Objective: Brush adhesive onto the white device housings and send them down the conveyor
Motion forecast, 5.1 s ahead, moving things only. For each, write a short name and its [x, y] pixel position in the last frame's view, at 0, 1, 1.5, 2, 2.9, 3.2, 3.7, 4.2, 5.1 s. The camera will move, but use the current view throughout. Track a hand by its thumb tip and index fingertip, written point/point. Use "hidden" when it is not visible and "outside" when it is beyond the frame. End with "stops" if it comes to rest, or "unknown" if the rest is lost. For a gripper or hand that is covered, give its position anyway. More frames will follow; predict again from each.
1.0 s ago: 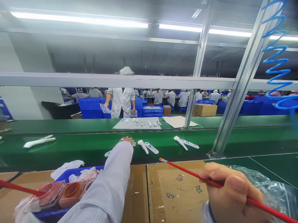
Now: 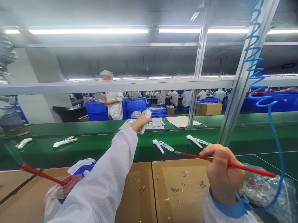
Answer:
red-handled brush: [223, 163] [177, 150] [184, 154] [203, 166] [200, 177] [199, 180] [213, 160] [189, 169] [202, 183]
white device housing: [145, 121] [160, 169] [149, 163] [144, 154] [143, 158] [143, 158] [152, 143] [136, 143] [139, 143]
left hand: [152, 118]/[150, 114] [156, 151]/[156, 146] [154, 155]/[147, 149] [148, 151]/[142, 145] [146, 148]/[141, 144] [146, 150]/[140, 145] [154, 135]/[149, 133] [133, 135]/[132, 133] [138, 136]/[138, 135]
right hand: [219, 151]/[206, 156] [167, 150]/[165, 144] [172, 149]/[170, 147] [224, 161]/[207, 167] unknown

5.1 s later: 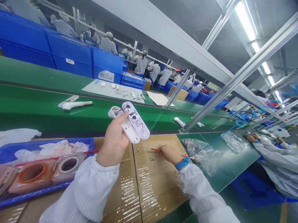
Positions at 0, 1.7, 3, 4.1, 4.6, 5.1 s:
red-handled brush: [172, 154] [157, 145] [185, 130] [218, 151] [212, 148] hidden
white device housing: [131, 123] [142, 125] [220, 120] stops
white device housing: [74, 103] [74, 103] [122, 108] [142, 137] stops
left hand: [128, 112]/[127, 110] [137, 119]/[128, 118] [128, 99]/[124, 98] [142, 133]/[134, 126] [143, 135]/[135, 127] [141, 125]/[135, 125]
right hand: [159, 154]/[161, 153] [144, 140]/[144, 142] [178, 120]/[178, 127] [238, 156]/[213, 146] [211, 139]/[198, 145] unknown

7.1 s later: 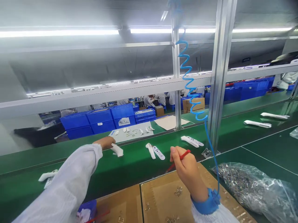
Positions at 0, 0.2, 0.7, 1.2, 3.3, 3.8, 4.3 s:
red-handled brush: [178, 160] [164, 157] [160, 168] [165, 168] hidden hidden [158, 173]
white device housing: hidden [131, 147] [136, 176] [147, 179] [119, 178] [104, 207] [106, 205]
right hand: [172, 149]/[173, 163] [160, 154]/[158, 160] [152, 163]/[150, 167] [150, 177]/[147, 174] unknown

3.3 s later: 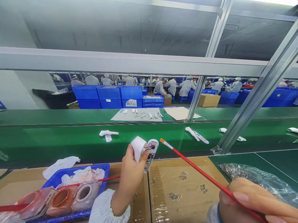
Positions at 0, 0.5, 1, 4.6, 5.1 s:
red-handled brush: hidden hidden [194, 158] [278, 188] [295, 193]
white device housing: [144, 152] [141, 177] [146, 176] [170, 142] [170, 142]
white device housing: [109, 134] [109, 134] [109, 134] [163, 133] [165, 132]
left hand: [148, 149]/[142, 145] [143, 157]/[145, 150] [150, 165]/[151, 155] [161, 128]/[158, 128] [164, 128]/[161, 127]

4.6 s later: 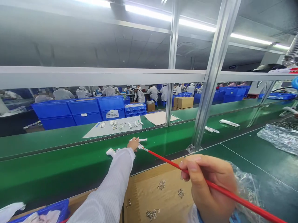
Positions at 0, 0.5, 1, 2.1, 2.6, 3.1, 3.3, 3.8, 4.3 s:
red-handled brush: [210, 184] [218, 186] [200, 209] [157, 222] outside [191, 202] [182, 175] [172, 182] [171, 216]
white device housing: [140, 143] [139, 142] [118, 184] [104, 188] [101, 188] [76, 178] [67, 179] [58, 181] [60, 184]
left hand: [139, 137]/[137, 138] [141, 138]/[138, 137] [127, 167]/[124, 161] [113, 170]/[108, 166] [113, 171]/[109, 166] [87, 161]/[84, 158] [80, 162]/[77, 158] [74, 162]/[76, 155] [83, 160]/[82, 157]
right hand: [189, 165]/[193, 161] [200, 161]/[199, 164] [196, 192]/[202, 192] outside [151, 214]/outside [173, 179]/[168, 179] [164, 168]/[163, 171] [158, 188]/[161, 184] [159, 221]/outside

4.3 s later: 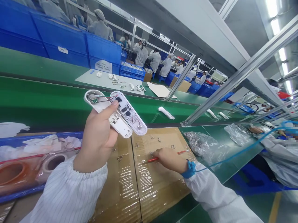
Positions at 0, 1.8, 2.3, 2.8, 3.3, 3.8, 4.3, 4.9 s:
red-handled brush: [168, 156] hidden hidden [236, 137] [207, 124] [191, 121] [185, 124] [187, 124]
white device housing: [117, 113] hidden [130, 114] [150, 112] stops
small metal spring contacts: hidden hidden hidden hidden [153, 141] [161, 133] [171, 125] [173, 124]

